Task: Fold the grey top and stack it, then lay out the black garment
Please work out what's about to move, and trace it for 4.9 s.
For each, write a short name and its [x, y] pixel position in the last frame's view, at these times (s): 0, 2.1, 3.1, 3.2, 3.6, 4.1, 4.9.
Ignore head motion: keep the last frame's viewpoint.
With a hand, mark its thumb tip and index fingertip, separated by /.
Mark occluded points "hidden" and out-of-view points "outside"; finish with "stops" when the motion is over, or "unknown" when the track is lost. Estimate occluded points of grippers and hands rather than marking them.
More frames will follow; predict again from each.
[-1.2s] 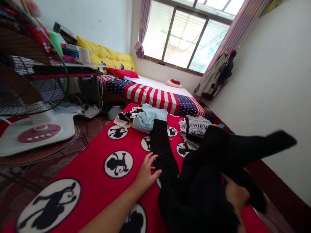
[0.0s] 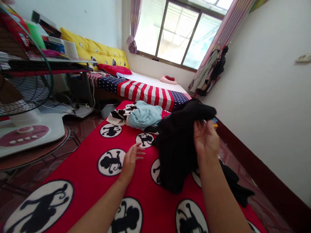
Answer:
black garment: [181, 146] [148, 182] [152, 173] [151, 174] [151, 177] [151, 180] [156, 173]
left hand: [135, 146]/[141, 144] [109, 161]/[112, 149] [139, 141]/[141, 137] [138, 142]/[141, 139] [136, 136]/[140, 134] [147, 154]/[146, 144] [158, 142]/[159, 131]
right hand: [207, 120]/[207, 114] [201, 198]/[199, 193] [171, 146]/[177, 138] [165, 145]/[174, 135] [182, 133]/[187, 128] [180, 169]/[176, 164] [168, 140]/[169, 133]

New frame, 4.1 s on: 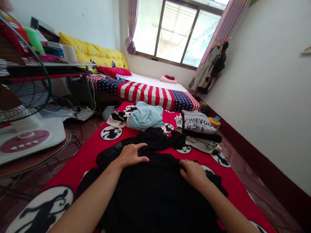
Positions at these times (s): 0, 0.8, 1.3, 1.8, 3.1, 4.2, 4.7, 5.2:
black garment: [153, 183] [158, 176] [158, 175] [156, 175] [160, 160] [161, 143] [158, 157] [157, 169]
left hand: [148, 156]/[147, 146] [160, 144]/[160, 131] [148, 157]/[151, 146] [89, 182]/[89, 171] [122, 169]/[123, 159] [128, 147]/[126, 147] [100, 157]/[104, 155] [103, 176]/[105, 163]
right hand: [182, 170]/[179, 166] [170, 141]/[171, 133] [177, 157]/[176, 147] [217, 190]/[220, 182] [191, 203]/[185, 194] [188, 150]/[183, 144] [207, 190]/[202, 187] [211, 194]/[212, 187]

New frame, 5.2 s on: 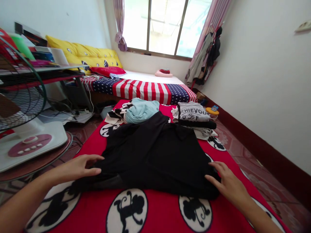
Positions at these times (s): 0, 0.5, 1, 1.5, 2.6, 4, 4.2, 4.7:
black garment: [155, 157] [157, 159] [157, 163] [156, 161] [149, 172] [154, 160] stops
left hand: [105, 167]/[107, 157] [132, 147]/[130, 137] [156, 145]/[162, 137] [159, 184]/[163, 181] [116, 143]/[109, 133] [145, 125]/[155, 121] [144, 124]/[156, 123] [143, 127]/[157, 122]
right hand: [206, 174]/[207, 169] [188, 160]/[187, 158] [182, 150]/[181, 150] [172, 183]/[165, 168] [200, 164]/[204, 154] [181, 150]/[179, 152] stops

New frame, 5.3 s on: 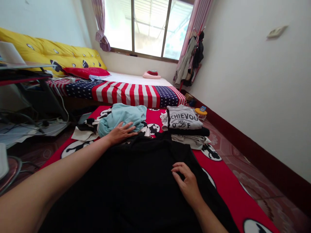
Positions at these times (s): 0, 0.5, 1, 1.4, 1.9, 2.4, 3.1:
black garment: [138, 186] [138, 186] [138, 186] [141, 194] [139, 190] [135, 191] [133, 186]
light blue garment: [122, 118] [116, 117] stops
left hand: [128, 133]/[137, 134] [114, 132]/[123, 135] [114, 144]/[124, 143] [118, 163]/[122, 155] [120, 164]/[122, 152] [120, 165]/[122, 155] [122, 151]/[120, 141]
right hand: [175, 171]/[173, 173] [175, 171]/[173, 173] [174, 171]/[172, 172] [172, 169]/[169, 167] [163, 132]/[161, 130] [152, 147]/[153, 145] [141, 146]/[139, 138]

